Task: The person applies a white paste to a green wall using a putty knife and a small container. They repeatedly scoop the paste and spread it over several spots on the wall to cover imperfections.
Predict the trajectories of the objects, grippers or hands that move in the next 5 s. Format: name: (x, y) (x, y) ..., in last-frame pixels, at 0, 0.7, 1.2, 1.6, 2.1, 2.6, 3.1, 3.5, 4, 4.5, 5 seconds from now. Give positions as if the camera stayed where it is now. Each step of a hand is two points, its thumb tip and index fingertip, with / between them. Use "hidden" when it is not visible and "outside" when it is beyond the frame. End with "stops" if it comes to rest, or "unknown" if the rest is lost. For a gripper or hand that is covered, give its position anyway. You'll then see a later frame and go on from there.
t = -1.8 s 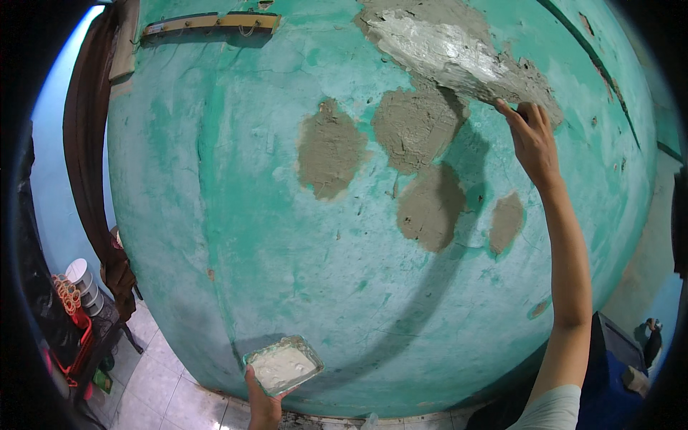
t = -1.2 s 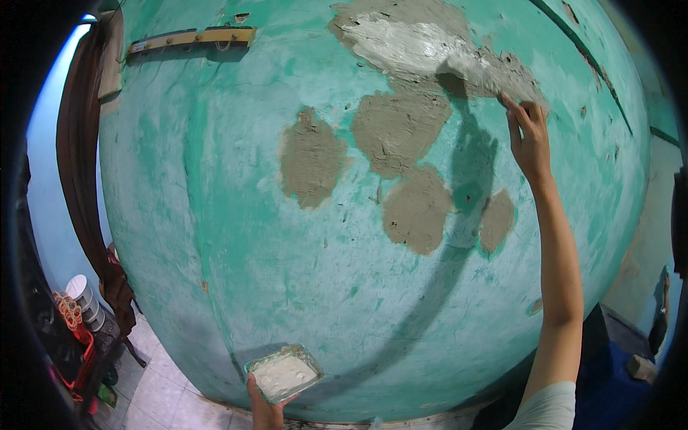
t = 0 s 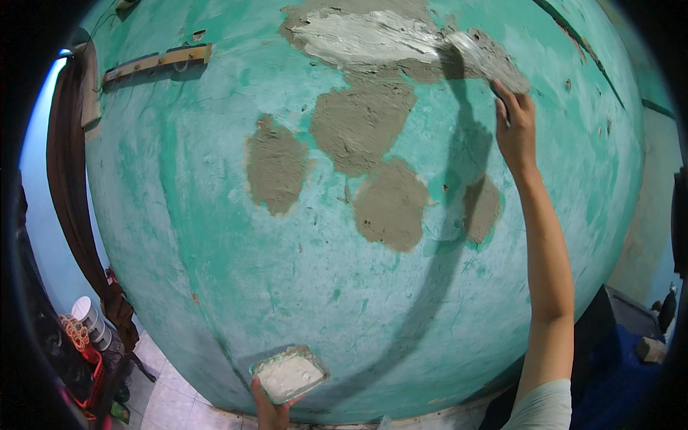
putty knife with black handle: (486, 74) (446, 58) (437, 175) (337, 379) (333, 382) (327, 394) (334, 397) (335, 391) (329, 366) (460, 89) (419, 60)
clear plastic container of white paste: (289, 375) (291, 372) (288, 377) (290, 380) (292, 385) (301, 388) (301, 388) (294, 382) (287, 370) stops
left hand: (258, 375)/(276, 367) (253, 372)/(277, 362) (250, 376)/(273, 363) (252, 382)/(270, 372) (258, 386)/(274, 380) (270, 390)/(281, 390) (267, 392)/(280, 391) (260, 384)/(277, 377) (250, 369)/(275, 360) (249, 369)/(274, 360) (251, 372)/(277, 366)
right hand: (498, 101)/(494, 81) (453, 86)/(451, 62) (449, 209)/(447, 185) (361, 379)/(352, 369) (352, 379)/(346, 373) (345, 390)/(340, 387) (350, 389)/(344, 392) (354, 388)/(346, 389) (352, 368)/(341, 368) (487, 113)/(477, 122) (417, 91)/(421, 68)

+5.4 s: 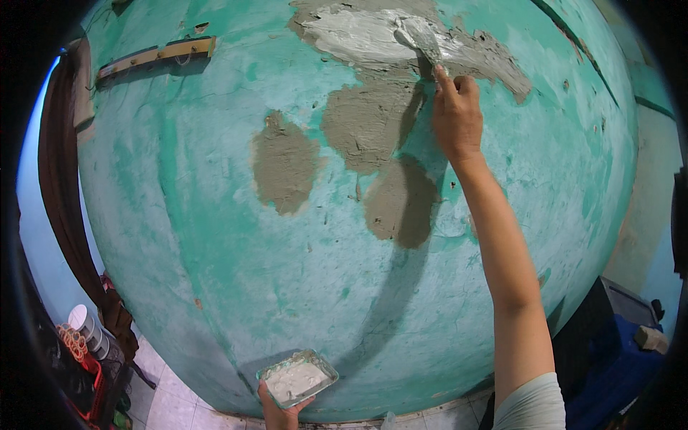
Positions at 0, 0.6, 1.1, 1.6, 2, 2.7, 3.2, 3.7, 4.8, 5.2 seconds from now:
putty knife with black handle: (435, 60) (424, 66) (463, 64) (462, 72) (427, 72) (472, 73) (436, 63) (446, 51) (493, 90) (472, 67)
clear plastic container of white paste: (298, 378) (304, 376) (306, 376) (304, 377) (307, 376) (305, 379) (308, 379) (310, 377) (320, 380) (321, 377)
left hand: (301, 391)/(297, 378) (284, 378)/(299, 371) (282, 377)/(300, 370) (279, 378)/(295, 370) (293, 380)/(303, 371) (282, 381)/(296, 373) (271, 380)/(291, 371) (285, 381)/(302, 373) stops
right hand: (437, 90)/(435, 69) (439, 97)/(431, 72) (466, 93)/(465, 72) (466, 101)/(466, 82) (422, 102)/(426, 80) (468, 101)/(470, 80) (446, 91)/(439, 70) (461, 76)/(454, 58) (501, 110)/(499, 95) (485, 88)/(480, 73)

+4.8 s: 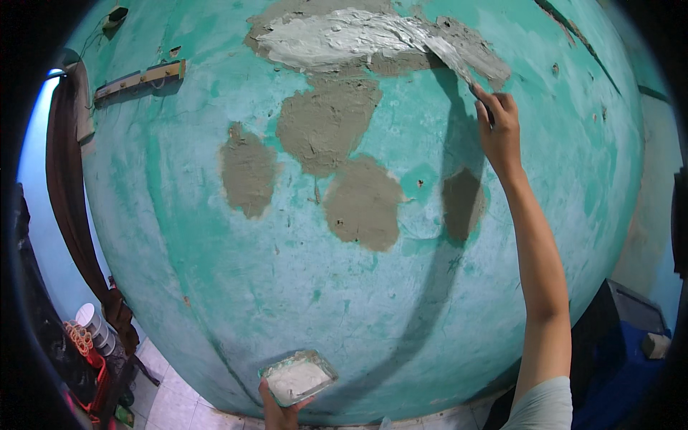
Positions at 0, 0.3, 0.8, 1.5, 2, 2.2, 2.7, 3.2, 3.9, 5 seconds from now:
putty knife with black handle: (464, 75) (439, 53) (439, 56) (468, 82) (444, 52) (463, 95) (394, 45) (497, 66) (465, 52) (421, 60)
right hand: (476, 97)/(472, 80) (456, 74)/(448, 58) (460, 82)/(451, 65) (476, 107)/(474, 90) (455, 82)/(449, 64) (473, 125)/(470, 106) (430, 58)/(410, 44) (512, 85)/(504, 69) (487, 69)/(474, 53) (452, 78)/(437, 65)

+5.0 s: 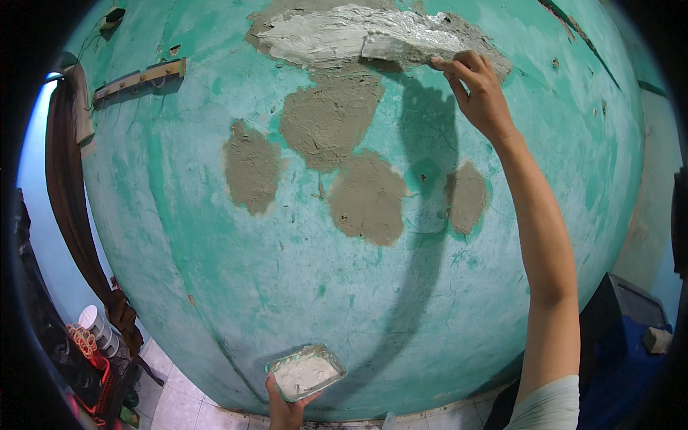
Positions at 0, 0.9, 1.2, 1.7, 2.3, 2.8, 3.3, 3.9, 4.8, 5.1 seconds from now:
putty knife with black handle: (424, 58) (483, 67) (387, 23) (465, 50) (452, 66) (299, 37) (293, 75) (305, 76) (312, 53) (306, 70)
clear plastic container of white paste: (305, 372) (299, 372) (299, 372) (296, 372) (290, 372) (274, 376) (259, 373) stops
left hand: (276, 373)/(295, 365) (271, 375)/(290, 368) (266, 372)/(288, 365) (264, 372)/(285, 365) (252, 370)/(277, 361) (238, 376)/(263, 366) (221, 372)/(247, 364) stops
right hand: (455, 76)/(440, 63) (492, 89)/(485, 73) (416, 42)/(402, 30) (477, 70)/(469, 55) (468, 93)/(459, 74) (313, 59)/(305, 41) (303, 107)/(300, 87) (315, 102)/(308, 83) (316, 79)/(319, 59) (316, 101)/(313, 77)

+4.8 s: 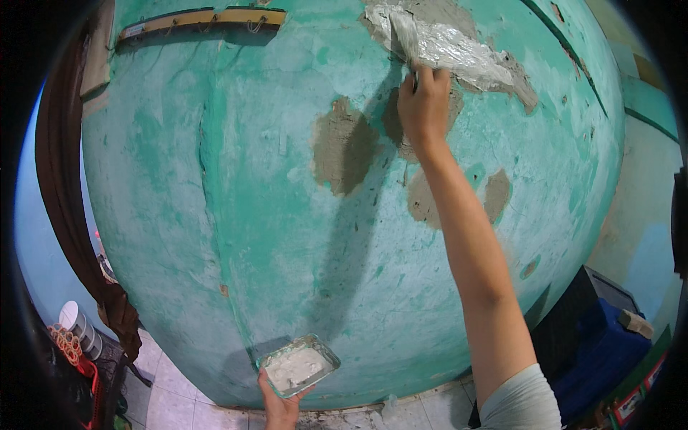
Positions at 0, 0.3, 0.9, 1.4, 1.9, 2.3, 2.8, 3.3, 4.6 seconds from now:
putty knife with black handle: (413, 56) (411, 71) (485, 128) (387, 328) (387, 345) (377, 354) (378, 355) (377, 365) (381, 367)
clear plastic container of white paste: (299, 365) (295, 366) (307, 361) (331, 361) (341, 363) (345, 364) (337, 366) (338, 369) (349, 368)
left hand: (257, 368)/(280, 358) (256, 369)/(279, 358) (269, 368)/(289, 354) (296, 368)/(310, 353) (310, 372)/(319, 361) (312, 371)/(322, 363) (303, 371)/(315, 364) (306, 374)/(317, 367) (317, 370)/(325, 366)
right hand: (411, 80)/(418, 64) (413, 100)/(418, 79) (492, 154)/(492, 140) (409, 333)/(402, 324) (403, 341)/(398, 336) (392, 347)/(387, 347) (394, 348)/(390, 346) (390, 357)/(385, 358) (393, 361)/(388, 361)

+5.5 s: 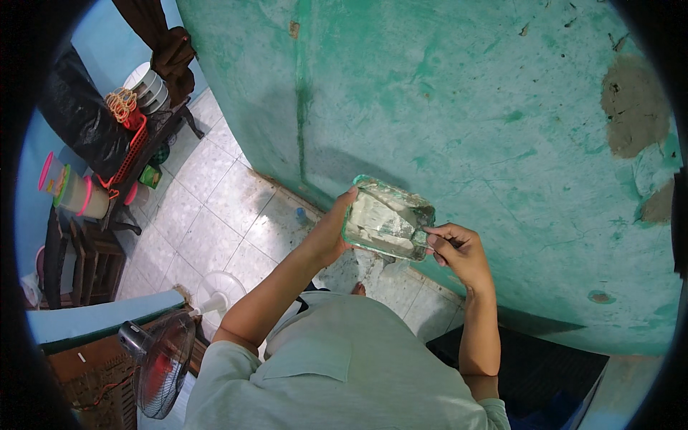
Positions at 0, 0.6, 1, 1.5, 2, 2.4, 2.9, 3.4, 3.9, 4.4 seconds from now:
putty knife with black handle: (415, 234) (445, 221) hidden hidden hidden hidden hidden hidden hidden hidden
clear plastic container of white paste: (389, 219) (364, 194) (385, 204) (380, 214) (369, 208) stops
left hand: (353, 187)/(372, 192) (325, 161)/(362, 171) (352, 177)/(378, 180) (345, 189)/(377, 194) (325, 184)/(359, 187) (334, 184)/(364, 188) (334, 183)/(367, 187) (341, 197)/(365, 196) (338, 187)/(370, 191) (334, 187)/(364, 190)
right hand: (430, 238)/(424, 231) (465, 236)/(456, 225) unknown

